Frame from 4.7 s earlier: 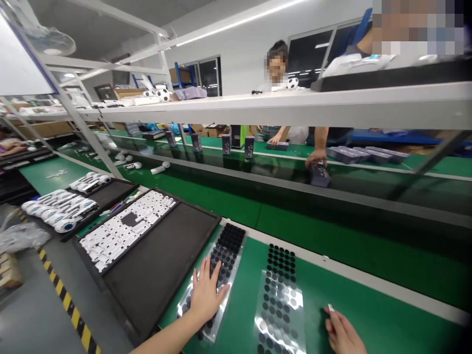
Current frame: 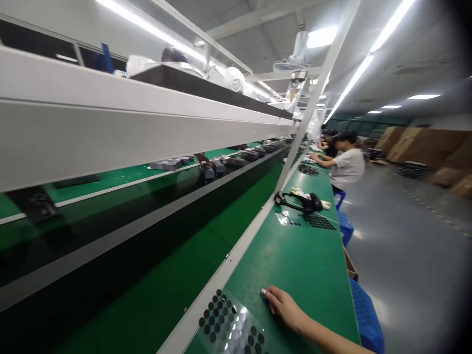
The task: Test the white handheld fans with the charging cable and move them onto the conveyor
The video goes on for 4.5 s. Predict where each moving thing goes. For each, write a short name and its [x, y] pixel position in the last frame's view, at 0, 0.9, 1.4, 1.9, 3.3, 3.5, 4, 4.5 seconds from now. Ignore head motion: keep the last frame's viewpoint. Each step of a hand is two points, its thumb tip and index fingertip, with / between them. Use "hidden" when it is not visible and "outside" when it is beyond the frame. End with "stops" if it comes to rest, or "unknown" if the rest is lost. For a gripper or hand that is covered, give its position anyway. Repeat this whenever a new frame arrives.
white charging cable: [264, 292] [277, 321] outside hidden outside outside [287, 335] [374, 336]
right hand: [264, 291]/[269, 304] [277, 319]/[276, 329] outside unknown

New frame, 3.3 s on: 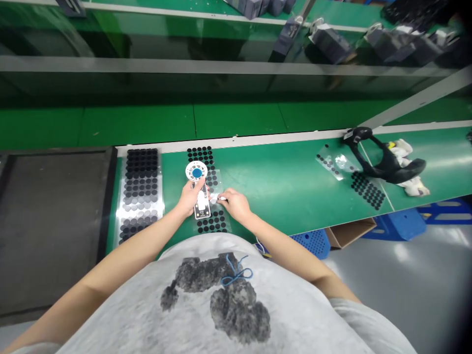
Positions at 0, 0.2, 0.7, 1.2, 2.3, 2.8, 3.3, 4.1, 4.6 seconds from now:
white charging cable: [222, 199] [222, 196] [229, 191] [248, 192] [240, 218] [233, 221] [231, 223] [231, 230] [249, 243]
white handheld fan: [199, 189] [198, 188] [199, 187] [214, 193] [209, 219] [209, 227] [208, 231] [200, 231] [194, 220]
black round sticker: hidden hidden [221, 195] [227, 208] [216, 251] [212, 255] [210, 252] [201, 253] [198, 231]
left hand: [206, 178]/[203, 182] [205, 177]/[203, 182] [204, 177]/[203, 182] [198, 157]/[229, 168] [179, 172]/[228, 166] [182, 176]/[225, 172] [182, 175]/[225, 174] [178, 180]/[213, 170] [159, 169]/[212, 182]
right hand: [218, 200]/[217, 199] [218, 200]/[218, 200] [221, 194]/[222, 197] [228, 202]/[226, 208] [220, 226]/[219, 238] [214, 231]/[211, 240] [214, 229]/[211, 240] [217, 233]/[214, 248] [221, 237]/[214, 218]

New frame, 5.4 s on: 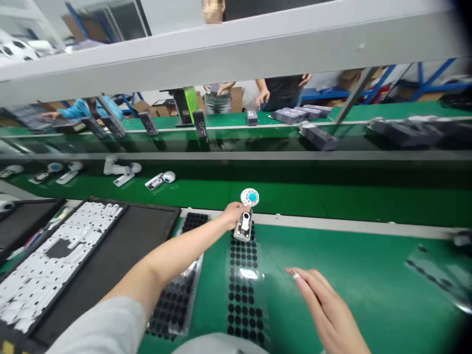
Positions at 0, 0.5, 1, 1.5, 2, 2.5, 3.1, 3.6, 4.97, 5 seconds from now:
white charging cable: [296, 277] [291, 266] [287, 257] [270, 278] [270, 309] [298, 282] [262, 260] [279, 256] [292, 345] [292, 348]
white handheld fan: [246, 213] [351, 193] stops
white handheld fan: [160, 181] [160, 181] [195, 179] [257, 261] [259, 291] [225, 245] [238, 251] [241, 251] outside outside
black round sticker: [246, 216] [352, 195] stops
black round sticker: hidden hidden hidden hidden hidden hidden hidden [268, 259] outside hidden
left hand: [251, 206]/[251, 210] [199, 170]/[189, 160] [204, 175]/[198, 177] [267, 245]/[265, 249] [273, 278]/[271, 266] [231, 233]/[231, 234] [245, 243]/[242, 242] [245, 242]/[244, 240] [254, 291]/[278, 304] [253, 292]/[277, 304]

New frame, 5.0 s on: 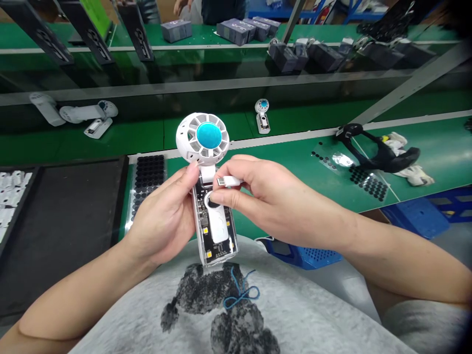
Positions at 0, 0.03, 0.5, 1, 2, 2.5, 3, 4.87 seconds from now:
white charging cable: [229, 181] [229, 182] [235, 184] [245, 165] hidden hidden [252, 165] hidden
white handheld fan: [210, 187] [210, 187] [209, 190] [201, 187] [206, 109] stops
white handheld fan: [81, 113] [81, 113] [81, 113] [81, 113] [81, 113] [132, 102] [161, 96] [259, 161]
white handheld fan: [100, 122] [100, 122] [100, 122] [100, 122] [100, 122] [100, 122] hidden [154, 77]
black round sticker: [212, 201] [213, 202] [213, 212] [203, 201] [206, 110] stops
left hand: [199, 163]/[220, 164] [199, 164]/[219, 165] [193, 166]/[214, 160] [188, 162]/[213, 161] [189, 104]/[186, 107] unknown
right hand: [215, 190]/[222, 200] [215, 191]/[221, 201] [215, 196]/[219, 201] [216, 187]/[221, 184] unknown

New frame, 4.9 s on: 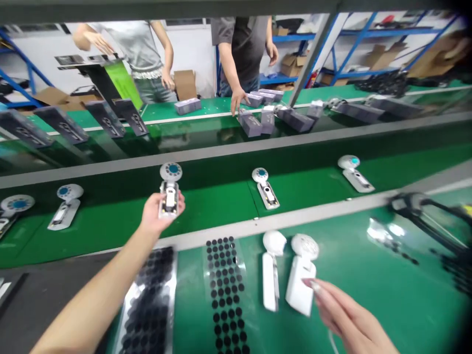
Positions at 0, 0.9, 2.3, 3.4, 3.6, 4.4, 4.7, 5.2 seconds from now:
white charging cable: hidden outside [262, 346] hidden hidden hidden hidden hidden
white handheld fan: [170, 190] outside [225, 310] hidden hidden hidden hidden hidden
left hand: [170, 189]/[178, 189] outside [232, 293]/[229, 290] outside unknown

